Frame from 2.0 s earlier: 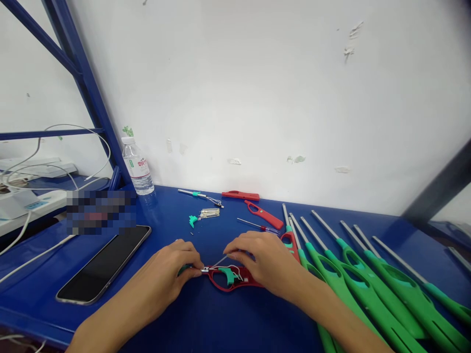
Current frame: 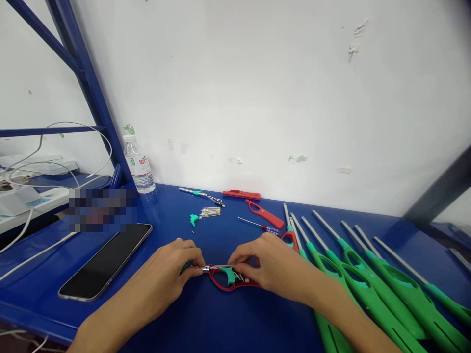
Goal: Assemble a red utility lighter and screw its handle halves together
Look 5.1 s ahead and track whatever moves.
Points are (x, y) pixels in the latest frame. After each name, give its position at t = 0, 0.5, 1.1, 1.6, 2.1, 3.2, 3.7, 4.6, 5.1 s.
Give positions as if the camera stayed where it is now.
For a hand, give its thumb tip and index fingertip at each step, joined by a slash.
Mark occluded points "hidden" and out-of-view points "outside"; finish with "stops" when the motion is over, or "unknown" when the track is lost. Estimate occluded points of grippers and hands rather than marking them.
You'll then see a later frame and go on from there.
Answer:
clear lighter fuel tank: (211, 213) (211, 213) (211, 213) (211, 213) (211, 213) (211, 213) (214, 212) (251, 218) (251, 221)
left hand: (199, 265)/(202, 273) (199, 266)/(202, 274) (199, 265)/(202, 274) (200, 265)/(203, 272) (195, 252)/(196, 259) (184, 227)/(188, 222) (212, 215)/(213, 206) (235, 213)/(232, 207) (205, 214)/(202, 207)
right hand: (236, 265)/(226, 272) (242, 268)/(235, 276) (240, 265)/(235, 273) (248, 237)/(246, 241) (268, 232)/(268, 224) (261, 232)/(263, 224) (260, 230)/(262, 223) (249, 223)/(252, 220) (250, 226)/(255, 225)

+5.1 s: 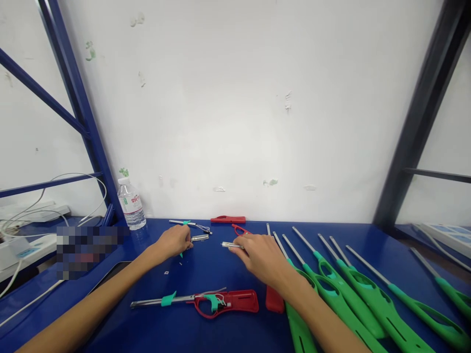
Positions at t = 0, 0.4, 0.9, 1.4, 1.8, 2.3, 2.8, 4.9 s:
clear lighter fuel tank: (233, 245) (232, 246) (229, 247) (212, 269) (207, 274) (205, 277) (203, 284) hidden
left hand: (194, 244)/(192, 237) (197, 247)/(194, 240) (196, 243)/(192, 243) (194, 264)/(190, 272) (196, 270)/(196, 274) (194, 269)/(194, 273) (192, 273)/(191, 277) (189, 274)/(196, 276)
right hand: (232, 251)/(238, 249) (232, 251)/(237, 250) (228, 249)/(229, 248) (211, 274)/(212, 272) (208, 282)/(208, 278) (203, 288)/(205, 280) (196, 307)/(199, 290) unknown

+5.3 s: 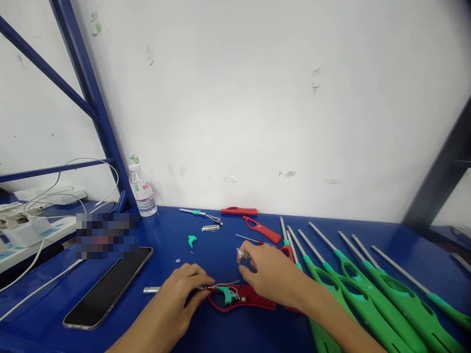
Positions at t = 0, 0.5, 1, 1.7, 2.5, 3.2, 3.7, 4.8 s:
open red lighter with metal nozzle: (222, 294) (216, 303) (216, 302) (215, 306) (215, 308) stops
clear lighter fuel tank: (243, 255) (236, 277) (236, 279) (237, 278) (237, 279) (237, 278) (237, 283) (238, 277)
left hand: (208, 287)/(219, 288) (200, 293)/(206, 295) (200, 288)/(201, 292) (194, 290)/(198, 296) (193, 298)/(193, 301) (194, 298)/(192, 304) (194, 301)/(201, 312) (205, 305)/(214, 322)
right hand: (246, 266)/(244, 266) (231, 289)/(237, 291) (230, 294)/(239, 296) (229, 297)/(236, 291) (232, 303)/(236, 293) (232, 302)/(227, 284) (234, 301)/(240, 300) (231, 291)/(232, 288)

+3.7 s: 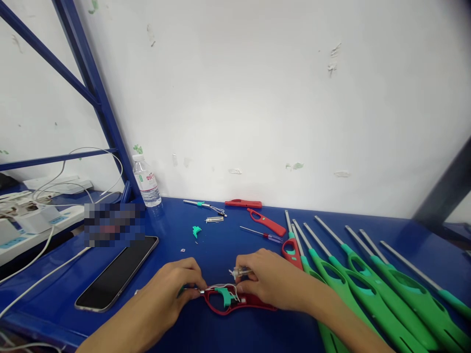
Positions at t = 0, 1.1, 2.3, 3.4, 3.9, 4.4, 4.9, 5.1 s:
clear lighter fuel tank: (241, 274) (243, 267) (239, 274) (247, 267) (245, 264) (247, 261) (245, 265) (245, 265)
left hand: (199, 289)/(206, 299) (210, 293)/(219, 309) (219, 282)/(227, 284) (223, 276)/(230, 281) stops
right hand: (239, 290)/(244, 290) (236, 280)/(236, 278) (237, 278)/(238, 286) (242, 280)/(238, 274) (240, 276)/(234, 271) (241, 274)/(236, 269) (240, 279)/(234, 273) (240, 278)/(234, 273)

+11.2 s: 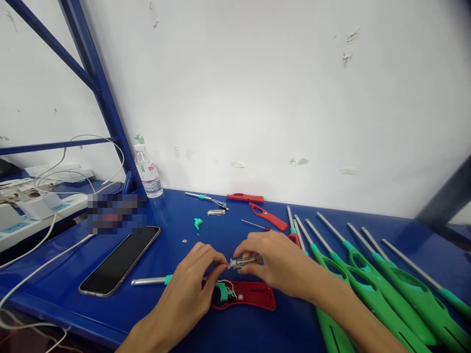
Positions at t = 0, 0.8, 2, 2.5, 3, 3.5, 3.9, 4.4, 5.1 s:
clear lighter fuel tank: (244, 262) (244, 264) (242, 269) (246, 263) (250, 273) (250, 274) (250, 275) (250, 274) (253, 278)
left hand: (222, 261)/(227, 270) (221, 262)/(226, 272) (221, 262)/(226, 270) (200, 264)/(207, 265) (189, 281)/(198, 290) (191, 283)/(191, 297) (198, 282)/(205, 295) (194, 284)/(216, 297) (207, 283)/(213, 295)
right hand: (242, 270)/(235, 262) (239, 272)/(237, 270) (238, 275)/(236, 274) (241, 272)/(238, 267) (248, 283)/(243, 280) (248, 285)/(244, 280) (249, 285)/(246, 282) (249, 285)/(243, 278) (250, 287)/(247, 283)

